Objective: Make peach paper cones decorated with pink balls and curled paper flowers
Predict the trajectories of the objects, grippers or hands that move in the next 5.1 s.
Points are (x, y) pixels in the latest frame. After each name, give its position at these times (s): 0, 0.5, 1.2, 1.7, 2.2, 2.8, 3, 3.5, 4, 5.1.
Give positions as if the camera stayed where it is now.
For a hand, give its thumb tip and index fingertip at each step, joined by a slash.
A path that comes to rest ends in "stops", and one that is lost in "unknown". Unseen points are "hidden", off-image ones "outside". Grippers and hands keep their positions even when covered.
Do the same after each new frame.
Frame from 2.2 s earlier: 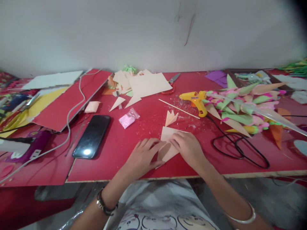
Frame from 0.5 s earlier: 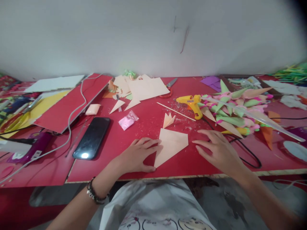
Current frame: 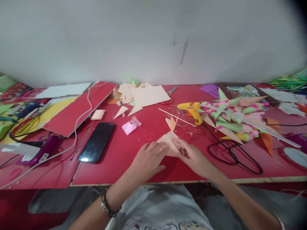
peach paper sheet: (169, 143) (170, 165) (164, 161) (163, 153) stops
left hand: (166, 166)/(170, 149) (157, 150)/(161, 150) (153, 170)/(158, 167) (155, 164)/(147, 168) (145, 162)/(154, 154) (143, 180)/(149, 166) (144, 183)/(150, 166) (142, 180)/(149, 166) (145, 188)/(152, 164) (160, 165)/(161, 155)
right hand: (177, 151)/(171, 140) (179, 161)/(170, 149) (176, 167)/(165, 165) (167, 159)/(171, 160) (167, 156)/(174, 161) (168, 167)/(155, 162) (167, 171)/(156, 164) (183, 171)/(174, 163) (168, 162)/(159, 147) (171, 147)/(166, 153)

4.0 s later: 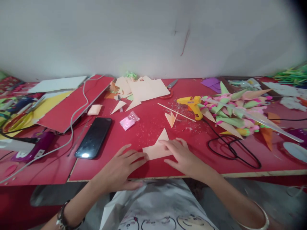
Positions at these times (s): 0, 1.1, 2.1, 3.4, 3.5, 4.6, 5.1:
peach paper sheet: (159, 148) (161, 148) (167, 149) (167, 150) (168, 150) (159, 147) (157, 146)
peach paper strip: hidden hidden hidden (182, 144) (184, 146) (130, 102) (114, 80)
left hand: (144, 183)/(150, 160) (159, 161)/(160, 151) (163, 149)/(162, 137) (164, 148)/(163, 136) (164, 148)/(162, 136) (130, 100)/(129, 109) (127, 95)/(127, 84)
right hand: (167, 158)/(158, 143) (170, 142)/(165, 149) (170, 141)/(168, 142) (183, 152)/(179, 149) (186, 153)/(181, 151) (165, 153)/(165, 137) (169, 150)/(163, 143)

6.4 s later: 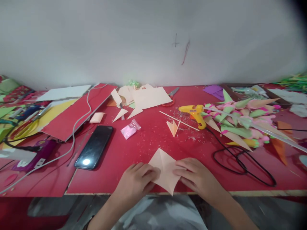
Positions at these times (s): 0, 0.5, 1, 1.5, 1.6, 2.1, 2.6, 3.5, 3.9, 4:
peach paper sheet: (165, 171) (161, 162) (160, 162) (160, 161) (161, 162) (160, 162) (162, 158) (162, 163) (162, 161) (161, 158)
left hand: (152, 179)/(158, 175) (150, 167)/(147, 172) (148, 163)/(144, 172) (148, 162)/(144, 168) (148, 162)/(145, 166) (144, 171)/(154, 160) (142, 172)/(154, 159) (144, 171)/(153, 153) (150, 165)/(158, 158) (148, 164)/(155, 164)
right hand: (180, 174)/(173, 173) (172, 161)/(179, 171) (171, 157)/(177, 166) (172, 156)/(176, 165) (172, 155)/(176, 164) (173, 157)/(174, 160) (156, 179)/(147, 174) (194, 169)/(190, 170) (172, 164)/(168, 159) (175, 168)/(163, 165)

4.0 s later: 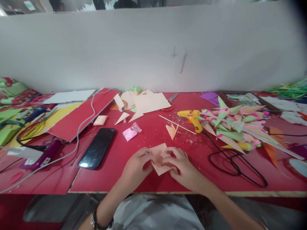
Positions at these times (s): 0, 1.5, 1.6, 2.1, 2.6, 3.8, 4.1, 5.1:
peach paper sheet: (160, 159) (152, 142) (155, 142) (156, 145) (154, 143) (158, 147) (159, 151) (154, 153)
left hand: (148, 164)/(155, 164) (152, 146)/(153, 149) (152, 146)/(155, 148) (152, 150)/(152, 159) (148, 151)/(147, 158) (154, 154)/(155, 153) (156, 158)/(158, 154) (154, 152)/(154, 165)
right hand: (173, 168)/(162, 165) (163, 150)/(162, 141) (160, 151)/(157, 146) (160, 151)/(159, 152) (163, 149)/(163, 152) (159, 154)/(155, 152) (158, 157)/(152, 153) (163, 149)/(167, 151)

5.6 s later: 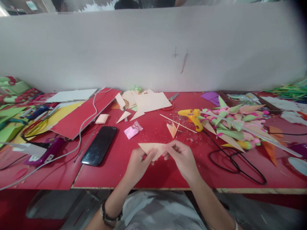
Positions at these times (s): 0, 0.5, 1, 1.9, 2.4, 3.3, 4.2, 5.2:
peach paper sheet: (154, 150) (158, 155) (161, 149) (163, 153) (165, 155) (164, 152) (168, 156) (168, 162)
left hand: (155, 150)/(154, 161) (161, 157)/(161, 167) (158, 153)/(154, 167) (158, 154)/(154, 165) (160, 155)/(156, 165) (161, 157)/(163, 175) (165, 168)/(159, 182) (163, 163)/(161, 176)
right hand: (165, 145)/(166, 151) (163, 153)/(163, 156) (166, 147)/(166, 155) (162, 153)/(164, 153) (162, 150)/(163, 144) (163, 156)/(166, 163) (160, 161)/(164, 163) (171, 143)/(172, 157)

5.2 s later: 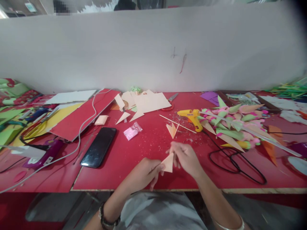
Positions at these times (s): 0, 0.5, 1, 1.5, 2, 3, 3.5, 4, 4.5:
peach paper sheet: (168, 164) (162, 150) (157, 149) (151, 143) (149, 142) (150, 125) (157, 134) (158, 131) (159, 130)
small folded peach paper flower: (172, 130) (172, 130) (172, 130) (160, 132) (159, 132) (159, 131) (162, 131) (165, 133) (166, 132)
wooden skewer: (177, 124) (177, 124) (177, 124) (177, 124) (177, 125) (177, 131) (176, 134) stops
left hand: (163, 165)/(161, 178) (159, 156)/(157, 171) (155, 153)/(158, 169) (152, 150)/(155, 157) (146, 147)/(146, 159) (148, 127)/(148, 135) (158, 135)/(155, 143) (158, 136)/(155, 145) (157, 134)/(157, 145)
right hand: (171, 144)/(171, 158) (160, 154)/(162, 167) (184, 136)/(179, 128) (168, 130)/(165, 128) (183, 129)/(178, 127) (170, 133)/(159, 127) (163, 137)/(162, 144) (163, 139)/(158, 140) (163, 139)/(156, 139)

